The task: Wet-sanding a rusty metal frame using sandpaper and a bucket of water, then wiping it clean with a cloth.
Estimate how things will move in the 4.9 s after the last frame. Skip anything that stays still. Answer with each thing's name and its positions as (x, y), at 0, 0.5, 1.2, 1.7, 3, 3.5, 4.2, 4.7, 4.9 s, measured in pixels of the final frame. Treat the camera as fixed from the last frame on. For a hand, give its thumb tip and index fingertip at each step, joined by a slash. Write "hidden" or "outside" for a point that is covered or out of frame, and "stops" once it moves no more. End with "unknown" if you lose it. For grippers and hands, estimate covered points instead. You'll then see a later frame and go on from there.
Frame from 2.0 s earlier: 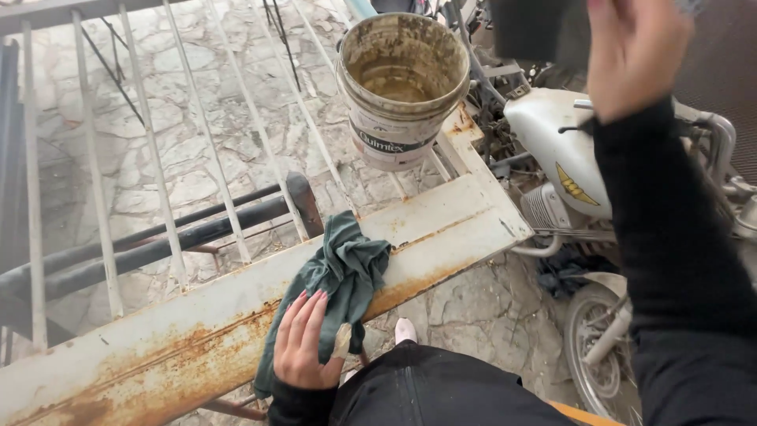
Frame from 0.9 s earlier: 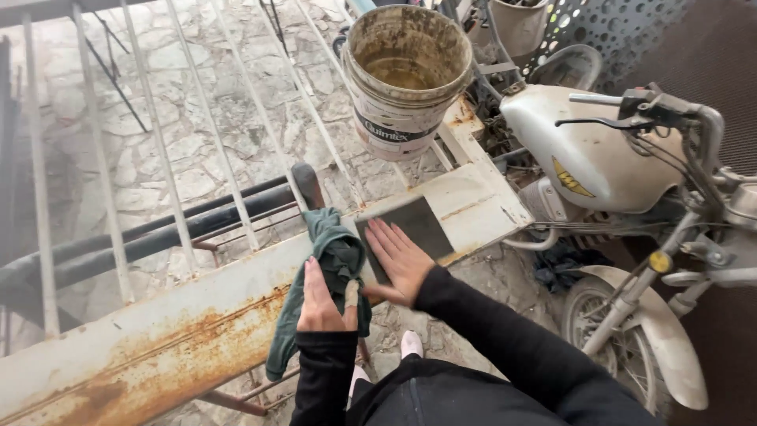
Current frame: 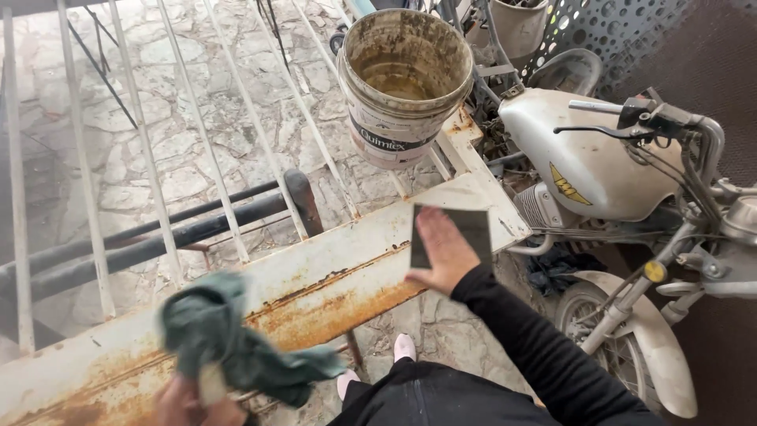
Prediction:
dark sandpaper sheet: (451, 240) (440, 216) (448, 219) (446, 222) (372, 262) (403, 272) (436, 219) (463, 207) (436, 218)
green cloth: (227, 336) (251, 298) stops
left hand: (223, 355)/(220, 364) (290, 310)/(256, 288) (283, 322)/(260, 290) (281, 322)/(260, 293) stops
right hand: (391, 280)/(405, 212) (374, 247)/(403, 188) (378, 246)/(410, 193) (374, 242)/(416, 207) (323, 304)/(341, 226) (352, 316)/(364, 241) (383, 226)/(419, 177) (401, 219)/(432, 172) (382, 230)/(410, 216)

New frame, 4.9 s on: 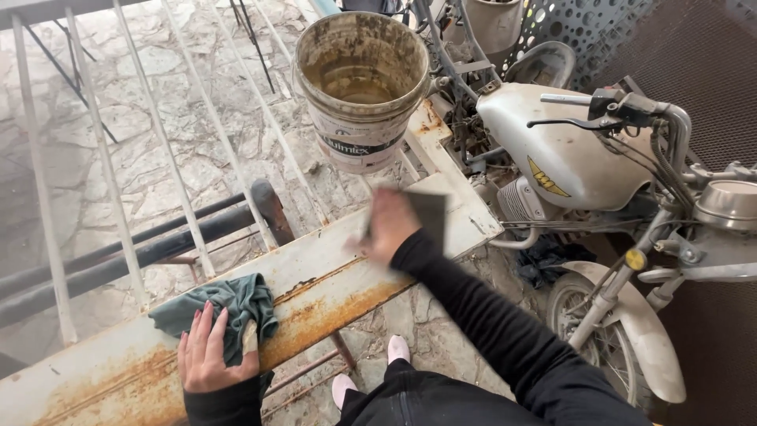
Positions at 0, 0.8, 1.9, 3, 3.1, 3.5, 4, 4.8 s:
dark sandpaper sheet: (406, 222) (468, 244) (397, 274) (401, 319) (436, 289) (455, 284) (453, 292) (478, 264)
left hand: (247, 339)/(225, 312) (243, 344)/(222, 314) (251, 331)/(230, 310) (256, 336)/(229, 309) (254, 334)/(230, 308) (250, 339)/(227, 313) (250, 340)/(226, 312) (248, 318)/(227, 309)
right hand: (352, 238)/(381, 222) (416, 271)/(437, 213) (346, 305)/(379, 232) (356, 357)/(388, 282) (385, 311)/(420, 255) (391, 307)/(435, 252) (391, 329)/(426, 258) (417, 308)/(443, 239)

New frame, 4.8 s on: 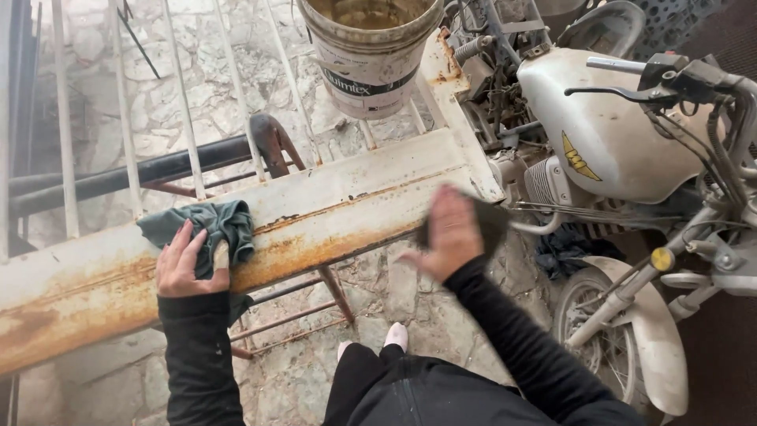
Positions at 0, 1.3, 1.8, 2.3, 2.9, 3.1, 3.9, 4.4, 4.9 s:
dark sandpaper sheet: (462, 228) (437, 248) (422, 246) (411, 252) (427, 237) (387, 252) (351, 268) (368, 266) (384, 241)
green cloth: (202, 237) (200, 239) (199, 234) (202, 234) (200, 228) (202, 229) (193, 227) stops
left hand: (225, 246)/(205, 233) (219, 247)/(203, 234) (217, 246)/(201, 232) (221, 246)/(204, 232) (217, 249)/(204, 232) (222, 260)/(207, 232) (221, 264)/(202, 231) (216, 263)/(198, 231) (216, 254)/(197, 231)
right hand: (392, 264)/(429, 197) (377, 282)/(410, 219) (365, 276)/(405, 211) (364, 279)/(395, 216) (369, 256)/(422, 207) (337, 273)/(387, 220) (307, 276)/(368, 222) (317, 269)/(381, 223) (333, 255)/(395, 216)

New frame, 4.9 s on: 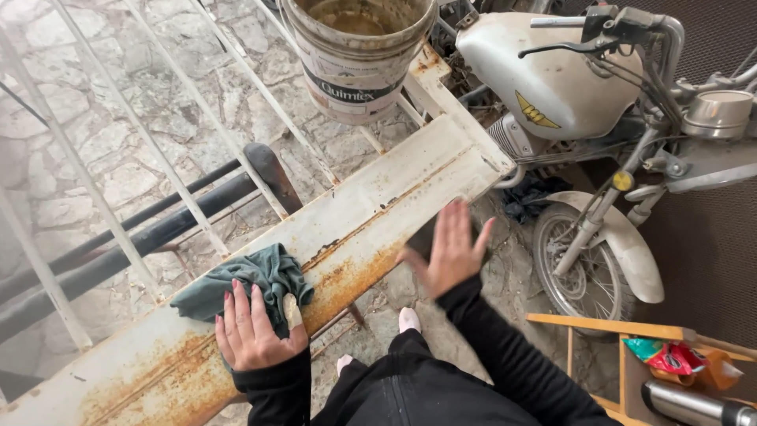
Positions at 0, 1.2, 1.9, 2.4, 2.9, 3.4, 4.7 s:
dark sandpaper sheet: (441, 238) (413, 270) (384, 281) (442, 204) (444, 221) (395, 290) (420, 271)
right hand: (396, 267)/(441, 211) (376, 300)/(420, 230) (338, 315)/(364, 235) (380, 228)/(421, 176) (389, 232)/(435, 185) (350, 315)/(391, 241) (385, 299)/(427, 228)

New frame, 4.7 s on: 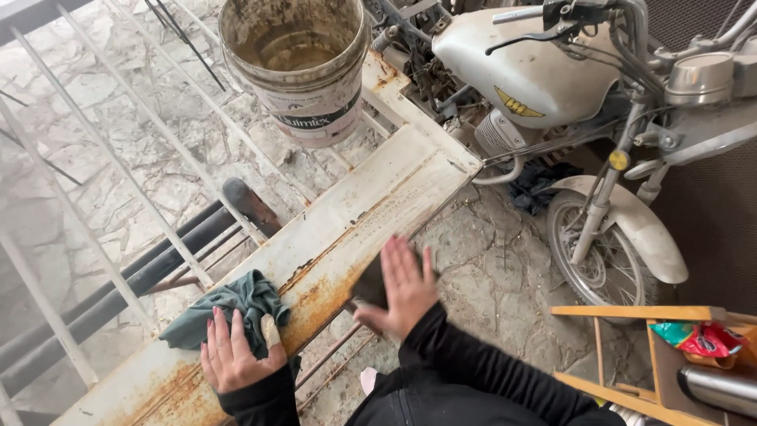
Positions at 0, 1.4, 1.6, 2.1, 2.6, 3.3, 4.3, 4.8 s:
dark sandpaper sheet: (389, 282) (463, 190) (424, 240) (458, 169) (420, 196) (437, 170) (343, 269) (384, 207)
green cloth: (227, 315) (229, 312) (228, 315) (230, 313) (230, 315) (235, 318) (218, 322) (211, 324)
left hand: (262, 321)/(236, 313) (263, 329)/(235, 313) (260, 329)/(234, 314) (261, 330)/(234, 313) (259, 333)/(235, 316) (261, 335)/(236, 319) (256, 337)/(235, 316) (250, 342)/(235, 315)
right hand: (358, 313)/(393, 239) (415, 217)/(455, 164) (387, 262)/(418, 196) (405, 182)/(441, 140) (377, 214)/(410, 160) (389, 204)/(413, 149) (307, 307)/(312, 233) (331, 231)/(358, 178)

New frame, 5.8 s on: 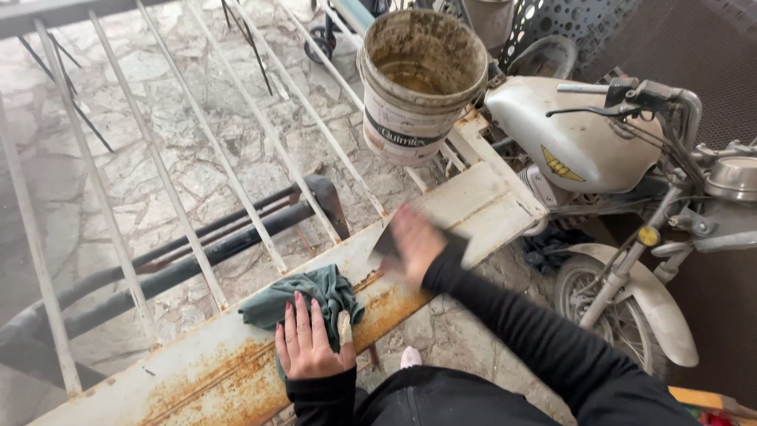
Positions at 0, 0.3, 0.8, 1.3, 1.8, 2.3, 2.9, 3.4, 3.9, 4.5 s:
dark sandpaper sheet: (418, 244) (488, 192) (475, 239) (417, 291) (473, 265) (498, 249) (518, 224) (445, 321) (493, 276) (473, 300)
green cloth: (304, 303) (304, 303) (304, 305) (304, 301) (300, 304) (303, 308) (307, 333) (307, 333) (305, 315) (304, 310)
left hand: (345, 322)/(312, 301) (346, 326)/(312, 301) (333, 327)/(311, 303) (337, 334)/(311, 300) (332, 339)/(308, 303) (343, 328)/(308, 307) outside/(676, 413) outside/(569, 399) (319, 317)/(304, 306) (322, 314)/(306, 307)
right hand: (390, 249)/(405, 216) (440, 200)/(470, 170) (427, 256)/(465, 210) (378, 302)/(409, 241) (428, 272)/(454, 229) (453, 255)/(482, 217) (480, 209)/(521, 191) (414, 344)/(433, 283) (445, 310)/(472, 252) (446, 336)/(463, 267)

